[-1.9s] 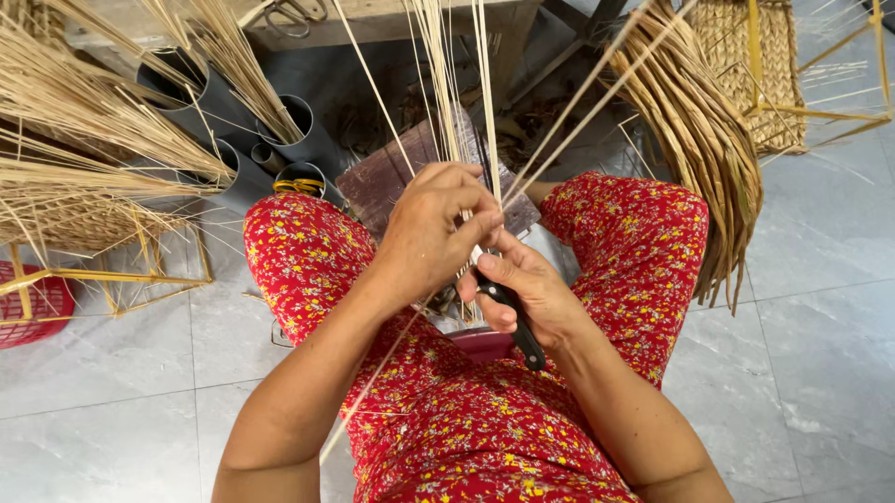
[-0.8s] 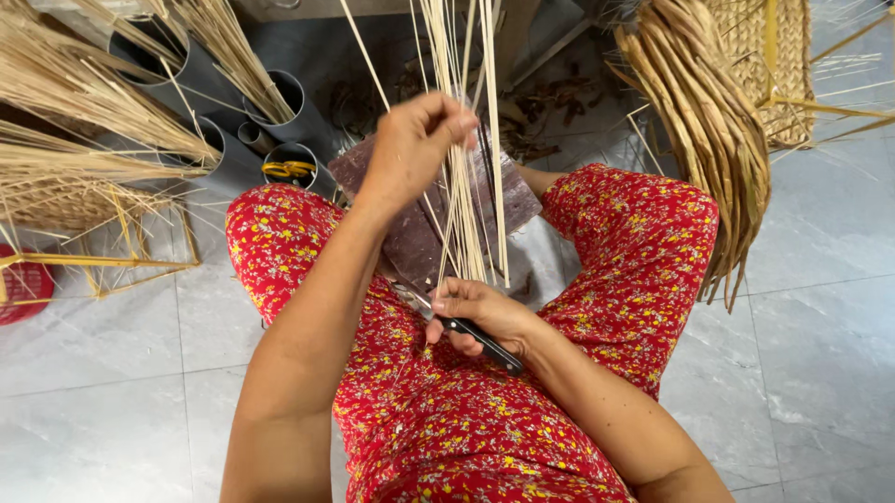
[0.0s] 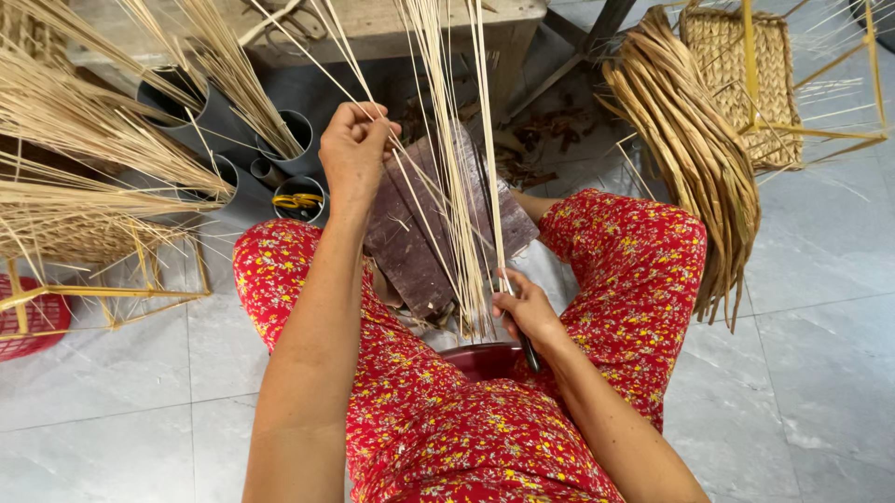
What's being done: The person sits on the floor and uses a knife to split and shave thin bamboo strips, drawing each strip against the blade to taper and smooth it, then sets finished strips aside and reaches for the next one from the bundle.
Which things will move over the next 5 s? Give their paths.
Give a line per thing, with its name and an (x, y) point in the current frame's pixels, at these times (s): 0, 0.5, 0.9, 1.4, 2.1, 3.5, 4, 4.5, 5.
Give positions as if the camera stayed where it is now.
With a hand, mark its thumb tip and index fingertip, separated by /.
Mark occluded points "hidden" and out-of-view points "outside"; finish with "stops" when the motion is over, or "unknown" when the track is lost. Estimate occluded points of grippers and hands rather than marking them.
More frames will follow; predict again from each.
black-handled knife: (524, 342) (505, 321) (502, 305) (507, 299) (495, 317) (594, 295) (567, 332) (537, 373) (532, 376)
thin bamboo strip: (491, 161) (484, 174) (480, 182) (486, 177) (458, 185) (387, 334) (358, 370) (372, 388) (375, 390)
left hand: (385, 119)/(384, 114) (457, 178)/(457, 174) (457, 180)/(459, 172) (434, 165)/(425, 134) (444, 170)/(439, 155) (477, 313)/(485, 297) (490, 319)/(498, 306) (484, 318)/(494, 301) (485, 319)/(491, 301)
right hand: (492, 291)/(494, 267) (476, 257)/(473, 254) (476, 243)/(472, 246) (485, 231)/(476, 225) (462, 266)/(456, 267) (546, 292)/(545, 285) (585, 314)/(527, 279) (552, 346)/(517, 298) (544, 349)/(516, 299)

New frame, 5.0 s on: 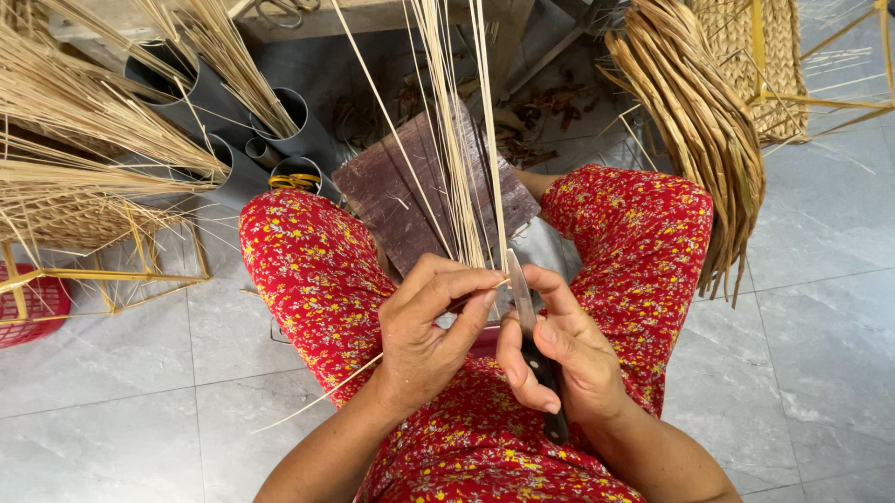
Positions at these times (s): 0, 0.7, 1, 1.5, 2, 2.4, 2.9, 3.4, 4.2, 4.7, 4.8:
thin bamboo strip: (380, 355) (382, 351) (381, 351) (382, 353) (385, 365) (495, 290) (492, 284) stops
right hand: (548, 321)/(519, 272) (547, 325)/(519, 277) (543, 325)/(519, 282) (543, 324)/(517, 286) (539, 322)/(516, 285) (538, 314)/(512, 274) (531, 309)/(505, 271) (531, 307)/(499, 272) (547, 311)/(518, 264) (546, 316)/(514, 270) (544, 315)/(512, 269)

